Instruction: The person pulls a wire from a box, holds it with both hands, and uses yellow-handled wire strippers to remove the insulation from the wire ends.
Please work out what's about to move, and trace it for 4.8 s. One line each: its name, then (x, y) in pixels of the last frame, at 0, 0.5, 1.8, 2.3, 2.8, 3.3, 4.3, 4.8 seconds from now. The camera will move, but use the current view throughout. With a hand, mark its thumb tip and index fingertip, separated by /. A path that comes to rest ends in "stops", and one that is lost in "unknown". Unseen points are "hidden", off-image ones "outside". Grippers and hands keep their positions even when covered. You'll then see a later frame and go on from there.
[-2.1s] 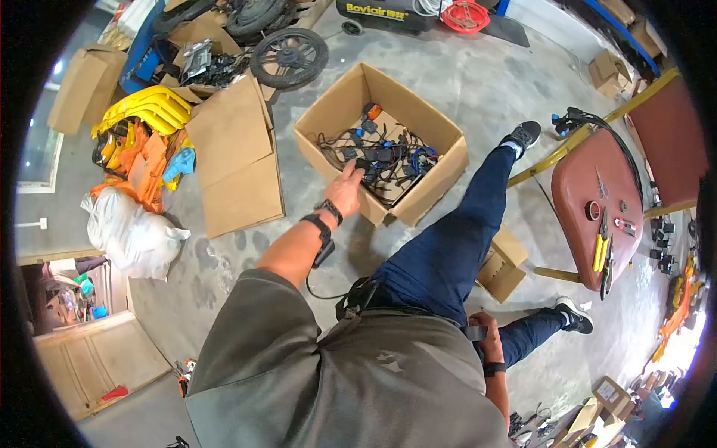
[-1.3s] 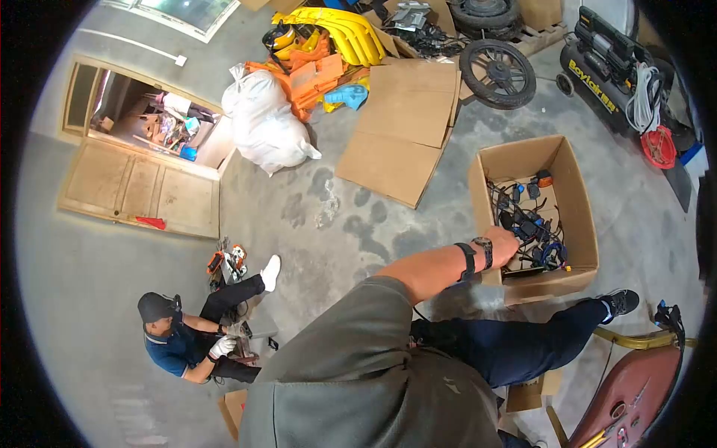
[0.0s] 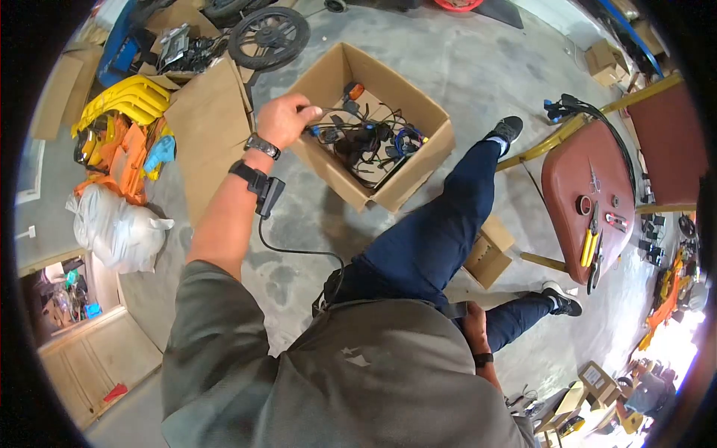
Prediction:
black cable with connectors: (311, 111) (299, 74) (299, 43) (319, 85) (321, 98) (311, 125) (293, 34) (296, 79)
black cable with connectors: hidden hidden (392, 165) (420, 163) (408, 147) (435, 94) (451, 104) (443, 100)
left hand: (319, 111)/(306, 110) (299, 73)/(281, 84) (278, 40)/(270, 55) (294, 80)/(288, 91) (305, 93)/(287, 102) (294, 115)/(278, 119) (270, 39)/(265, 45) (290, 90)/(285, 86)
right hand: (460, 306)/(459, 301) (461, 307)/(460, 304) (471, 307)/(468, 306) (468, 188)/(493, 155) (435, 171)/(427, 176) (518, 147)/(500, 130) (565, 229)/(555, 204) (558, 234)/(540, 210)

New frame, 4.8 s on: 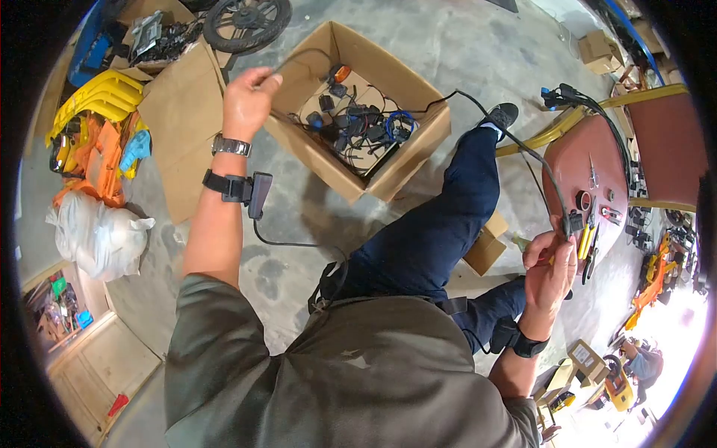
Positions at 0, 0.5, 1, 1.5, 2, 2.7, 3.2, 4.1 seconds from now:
black cable with connectors: (285, 63) (342, 119) hidden hidden hidden hidden hidden hidden
black cable with connectors: (458, 93) (453, 101) (455, 203) (521, 221) (580, 241) (590, 347) (544, 367) (529, 348)
left hand: (278, 76)/(271, 71) (335, 124)/(329, 112) (452, 156)/(472, 120) (451, 75)/(428, 77) (594, 198)/(581, 186) (591, 350)/(594, 340) (540, 372)/(536, 364) (524, 352)/(513, 347)
right hand: (572, 244)/(553, 217) (551, 252)/(531, 228) (510, 276)/(501, 261) (560, 358)/(554, 345) (530, 340)/(523, 332) (515, 351)/(535, 334) (518, 345)/(537, 335) outside

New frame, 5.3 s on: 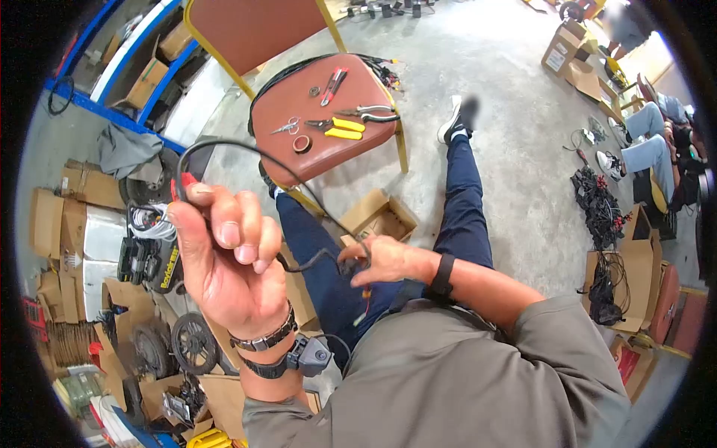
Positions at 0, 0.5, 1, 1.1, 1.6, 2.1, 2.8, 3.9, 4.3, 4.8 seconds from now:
black cable with connectors: (224, 142) (261, 115) (303, 149) (299, 123) (336, 150) (320, 125) (404, 222) (325, 254) (332, 250) (327, 257)
left hand: (167, 214)/(201, 192) (319, 228)/(307, 201) (350, 250)/(355, 241) (349, 254)/(355, 245) (345, 254)/(377, 249) (380, 286)/(381, 268) (310, 282)/(305, 279) (249, 280)/(248, 274) (251, 267)/(249, 264) (252, 274)/(248, 273)
right hand: (358, 284)/(343, 260) (369, 259)/(367, 248) (374, 262)/(372, 247) (375, 252)/(371, 241) (368, 247)/(357, 244) (367, 238)/(350, 226) (446, 234)/(443, 227) (412, 268)/(406, 257) (416, 248)/(389, 236) (420, 242)/(391, 246)

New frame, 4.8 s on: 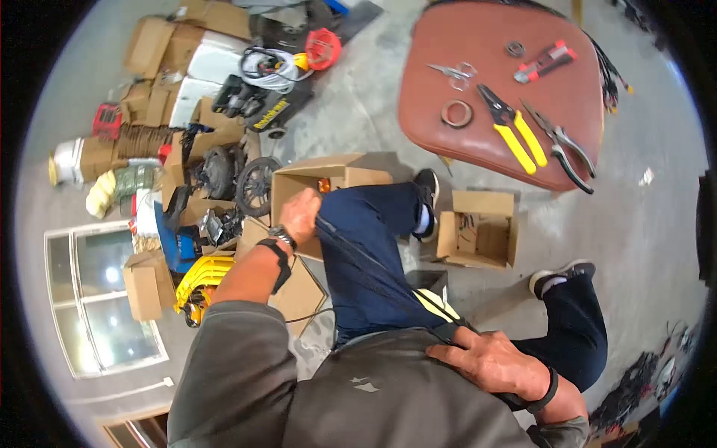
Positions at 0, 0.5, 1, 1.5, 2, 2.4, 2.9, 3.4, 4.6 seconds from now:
black cable with connectors: (387, 274) (373, 247) (379, 243) (381, 242) (385, 241) (387, 229) (399, 232) (408, 233) (410, 236)
left hand: (318, 211)/(315, 208) (316, 217)/(316, 214) (316, 215)/(314, 212) (319, 215)/(315, 211) (316, 213)/(315, 209) (316, 213)/(316, 210) (331, 209)/(332, 206) (345, 206)/(345, 204) (353, 208)/(354, 208)
right hand: (458, 366)/(433, 347) (456, 303)/(454, 274) (442, 291)/(452, 259) (444, 292)/(455, 261) (450, 291)/(458, 254) (457, 283)/(460, 237) (421, 277)/(421, 222) (429, 259)/(426, 233) (410, 253)/(424, 241)

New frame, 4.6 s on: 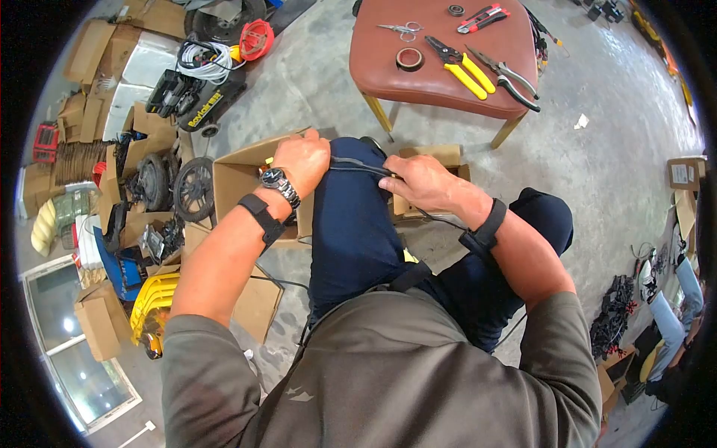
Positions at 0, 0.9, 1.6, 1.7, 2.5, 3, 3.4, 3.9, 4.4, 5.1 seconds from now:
black cable with connectors: (379, 171) (393, 170) (376, 196) (373, 194) (370, 187) (381, 169) (388, 182) (385, 183) (381, 192) (377, 191)
left hand: (315, 156)/(315, 156) (317, 152)/(316, 151) (291, 162)/(293, 158) (290, 162)/(292, 158) (293, 159)/(291, 157) (316, 151)/(317, 150) (322, 148)/(323, 147) (320, 150)/(321, 147) (312, 152)/(313, 149) (298, 154)/(298, 154)
right hand: (384, 184)/(394, 174) (414, 186)/(413, 169) (397, 211)/(411, 206) (398, 209)/(410, 204) (402, 209)/(402, 199) (390, 177)/(387, 164) (390, 193)/(389, 194) (384, 199)/(391, 204) (387, 211)/(396, 219) (395, 215)/(396, 207)

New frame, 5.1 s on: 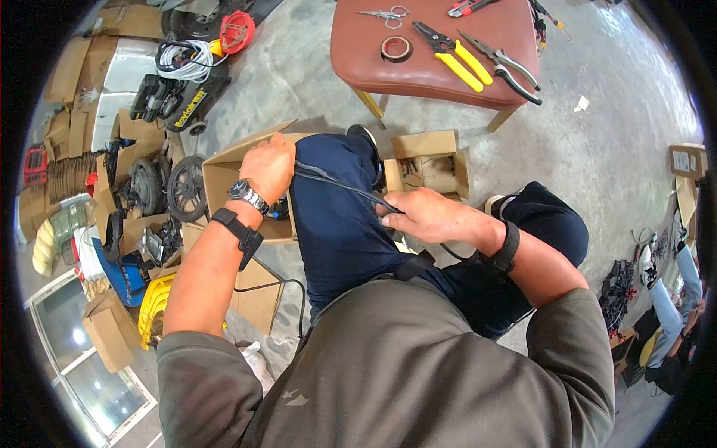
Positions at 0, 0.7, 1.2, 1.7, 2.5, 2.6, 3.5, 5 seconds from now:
black cable with connectors: (367, 196) (365, 208) (363, 214) (364, 209) (371, 209) (370, 210) (370, 206) (369, 219)
left hand: (283, 160)/(282, 160) (268, 172)/(269, 167) (265, 173)/(265, 169) (265, 169)/(265, 167) (262, 171)/(264, 168) (260, 171)/(264, 168) (262, 173)/(265, 168) (266, 169)/(266, 165)
right hand: (386, 223)/(388, 212) (396, 233)/(403, 225) (405, 240)/(411, 233) (405, 231)/(413, 228) (406, 230)/(417, 230) (409, 229)/(420, 234) (427, 230)/(425, 234) (428, 245)/(434, 243)

